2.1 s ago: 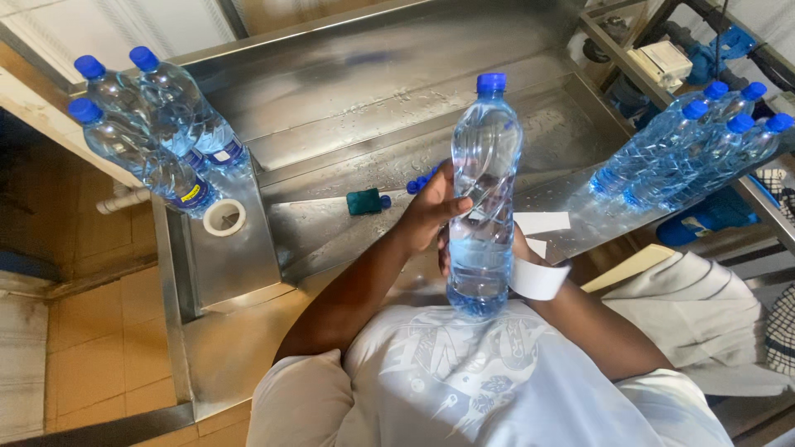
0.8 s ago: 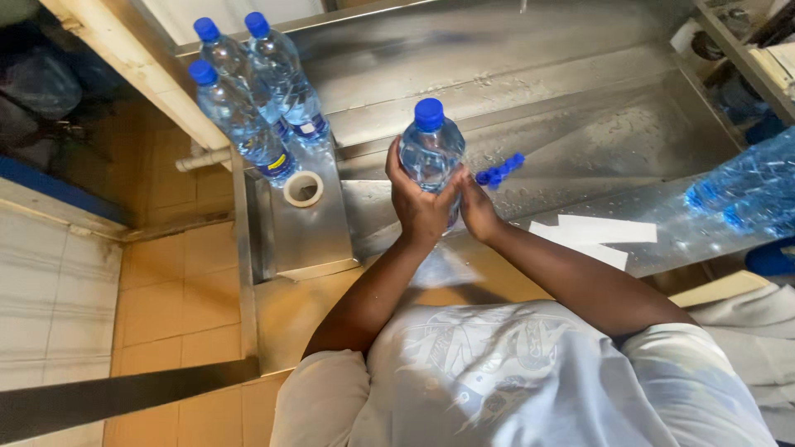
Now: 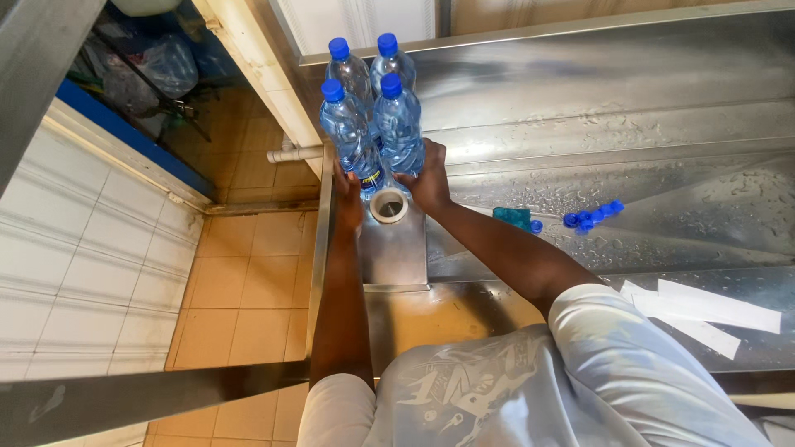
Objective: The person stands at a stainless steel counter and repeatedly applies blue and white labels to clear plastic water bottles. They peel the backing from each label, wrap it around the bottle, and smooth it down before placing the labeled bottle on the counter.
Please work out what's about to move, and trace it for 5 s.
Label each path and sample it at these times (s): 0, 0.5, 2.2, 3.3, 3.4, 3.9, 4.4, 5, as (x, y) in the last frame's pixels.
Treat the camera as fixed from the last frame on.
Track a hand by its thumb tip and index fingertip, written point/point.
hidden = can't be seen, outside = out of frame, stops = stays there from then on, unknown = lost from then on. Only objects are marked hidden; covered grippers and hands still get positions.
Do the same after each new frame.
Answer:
clear water bottle with blue cap: (399, 129) (397, 155) stops
blue and white bottle label: (402, 164) hidden hidden (400, 185) stops
blue and white bottle label: hidden hidden hidden (632, 368) (653, 371) outside outside outside
left hand: (352, 157)/(330, 133) (356, 171)/(329, 159) outside (699, 351)/(700, 342) (710, 356)/(717, 349) outside outside outside
right hand: (383, 177)/(412, 129) (423, 210)/(443, 151) unknown

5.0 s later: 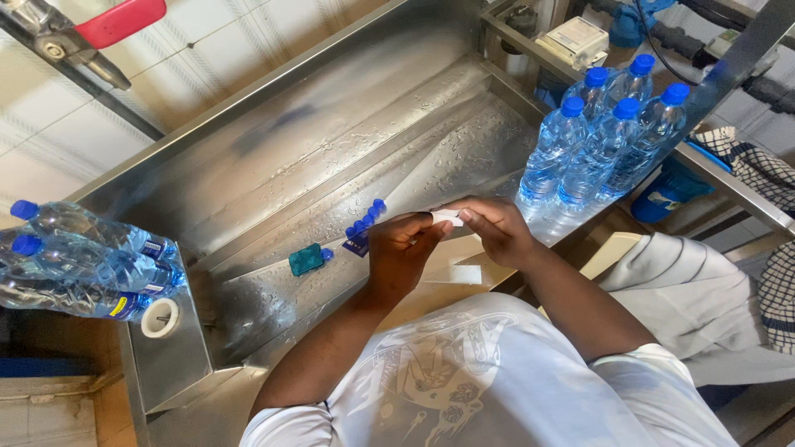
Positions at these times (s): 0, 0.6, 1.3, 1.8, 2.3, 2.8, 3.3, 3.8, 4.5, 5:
clear water bottle with blue cap: (553, 154) (553, 154) (553, 154) (558, 150) (484, 170) (355, 210) (321, 234) (319, 240) (314, 243) (302, 243)
blue and white bottle label: (404, 227) (419, 244) (494, 251) (600, 256) (551, 272) (420, 273) (357, 289) (352, 298) (359, 296) (353, 302)
left hand: (445, 231)/(441, 245) (395, 218)/(403, 220) (524, 206)/(507, 233) (583, 183)/(546, 136) (492, 174)/(474, 156) (336, 208)/(368, 191) (295, 245)/(331, 221) (288, 248)/(335, 216) (281, 257)/(335, 213) (281, 256)/(302, 218)
right hand: (464, 212)/(441, 214) (519, 199)/(512, 210) (516, 235)/(517, 225) (654, 265)/(651, 255) (595, 267)/(594, 262) (448, 261)/(450, 258) (401, 272)/(406, 267) (398, 280)/(402, 276) (387, 271)/(389, 269) (371, 271)/(359, 249)

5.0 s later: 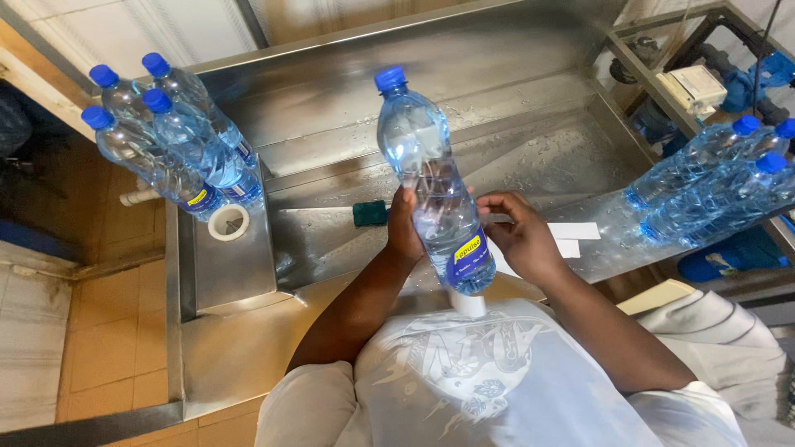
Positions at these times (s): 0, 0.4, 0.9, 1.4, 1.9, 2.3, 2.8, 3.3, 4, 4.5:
clear water bottle with blue cap: (434, 184) (438, 185) (451, 205) (410, 210) (363, 210) (253, 224) (139, 226) (163, 235) stops
blue and white bottle label: (468, 257) (494, 258) (511, 251) (455, 256) (385, 272) (303, 266) (200, 258) hidden hidden hidden
left hand: (414, 189)/(438, 160) (421, 197)/(431, 194) (452, 217)/(442, 166) (410, 214)/(373, 169) (382, 232)/(299, 187) (295, 222)/(205, 227) (176, 212)/(68, 215) (203, 226)/(128, 231) (716, 422)/(726, 426) outside/(749, 442)
right hand: (485, 234)/(479, 209) (495, 197)/(463, 233) (467, 200)/(436, 215) (424, 223)/(402, 234) (398, 215)/(385, 229) (340, 226)/(315, 211) (401, 206)/(361, 195) (561, 256)/(550, 244) outside outside

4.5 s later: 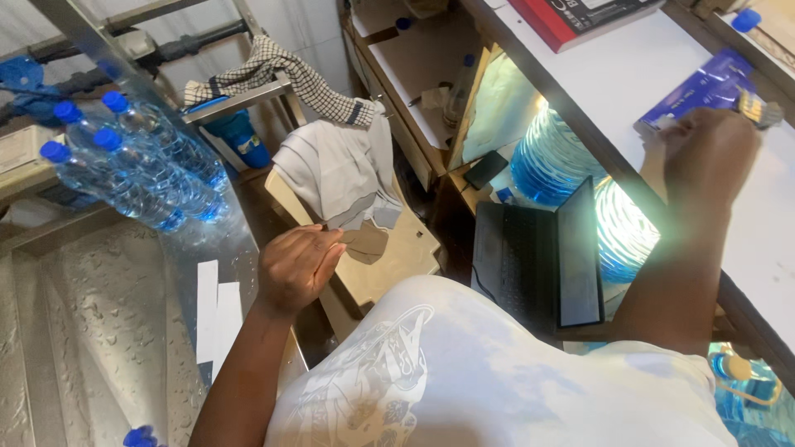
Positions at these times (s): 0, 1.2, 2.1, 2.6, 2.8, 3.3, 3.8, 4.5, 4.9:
clear water bottle with blue cap: (161, 180) (161, 180) (161, 180) (161, 180) (161, 180) (161, 180) (161, 180) (176, 200) (128, 301)
blue and white bottle label: (665, 122) (143, 432) outside (204, 389) (168, 402) (178, 372) (249, 251) (283, 178) (262, 256)
white label backing strip: hidden hidden hidden (178, 355) (201, 321) stops
left hand: (345, 249)/(341, 242) (167, 434)/(153, 436) (183, 404)/(200, 420) (226, 418)/(219, 426) outside (153, 376)/(156, 378) (223, 227)/(217, 238) (204, 180)/(153, 207) (125, 308)/(132, 281)
right hand: (681, 127)/(680, 127) (143, 410)/(154, 423) (188, 380)/(188, 393) (168, 338)/(167, 340) (181, 302)/(184, 300) (178, 299)/(159, 263) (259, 231)/(241, 228) (303, 155)/(295, 144) (255, 216)/(254, 215)

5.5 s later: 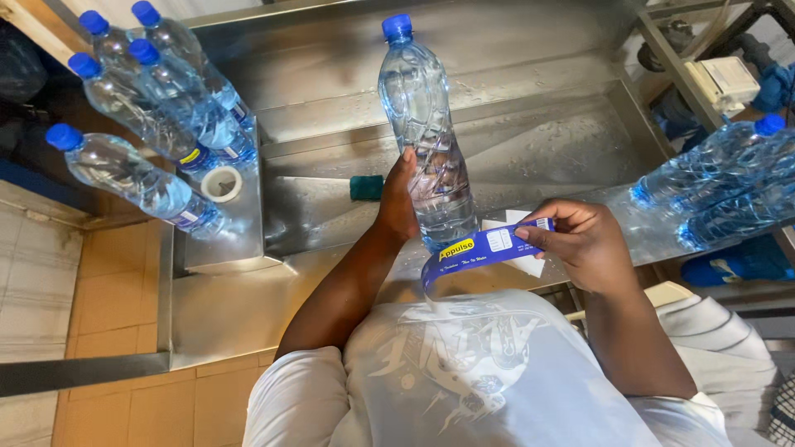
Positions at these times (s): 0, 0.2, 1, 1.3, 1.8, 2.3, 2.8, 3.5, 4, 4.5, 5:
clear water bottle with blue cap: (143, 183) (143, 183) (143, 183) (143, 183) (143, 183) (143, 183) (143, 183) (143, 183) (143, 183) (153, 180) (158, 188)
clear water bottle with blue cap: (426, 139) (406, 142) (414, 157) (415, 162) (395, 162) (403, 167) (452, 152) (404, 136) (234, 162) (175, 175) (167, 176)
blue and white bottle label: (478, 248) (462, 245) (454, 242) (450, 240) (438, 240) (460, 264) (488, 229) (417, 216) hidden hidden hidden
left hand: (420, 147)/(431, 137) (403, 157)/(444, 156) (385, 146)/(466, 180) (373, 176)/(450, 174) (357, 167)/(440, 161) (382, 186)/(441, 163) (481, 175)/(444, 121) (433, 143)/(370, 97) (292, 174)/(221, 128) (141, 191)/(108, 162) (144, 219)/(74, 203)
right hand: (522, 241)/(525, 234) (506, 233)/(509, 230) (500, 237)/(505, 231) (491, 232)/(494, 226) (461, 214)/(484, 180) (456, 182)/(428, 216) (455, 163)/(419, 180) (439, 142)/(422, 158) (256, 228)/(273, 154) (217, 220)/(227, 171) (240, 229)/(235, 164)

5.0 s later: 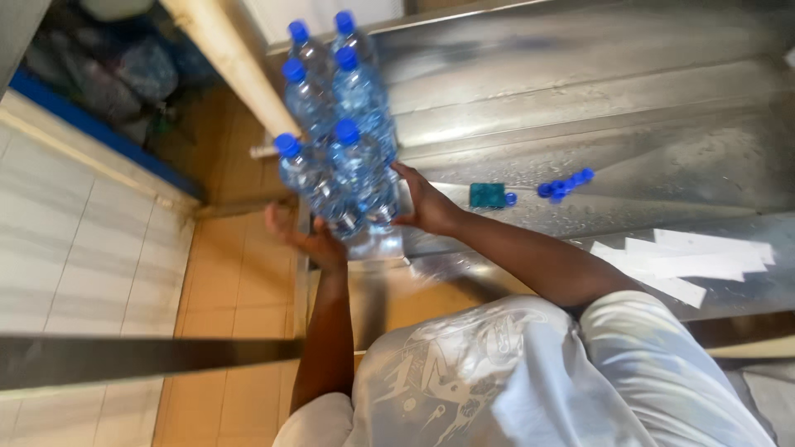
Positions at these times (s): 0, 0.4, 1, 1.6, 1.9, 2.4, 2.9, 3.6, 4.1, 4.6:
clear water bottle with blue cap: (364, 178) (390, 180) stops
blue and white bottle label: hidden hidden hidden hidden outside (766, 285) (635, 276) (642, 256) (766, 212) outside
left hand: (326, 214)/(266, 198) (569, 214)/(578, 205) outside outside outside outside (687, 249)/(699, 254) (665, 243)/(668, 235) (758, 263)/(764, 255) outside
right hand: (389, 228)/(390, 166) (763, 281)/(770, 285) outside unknown

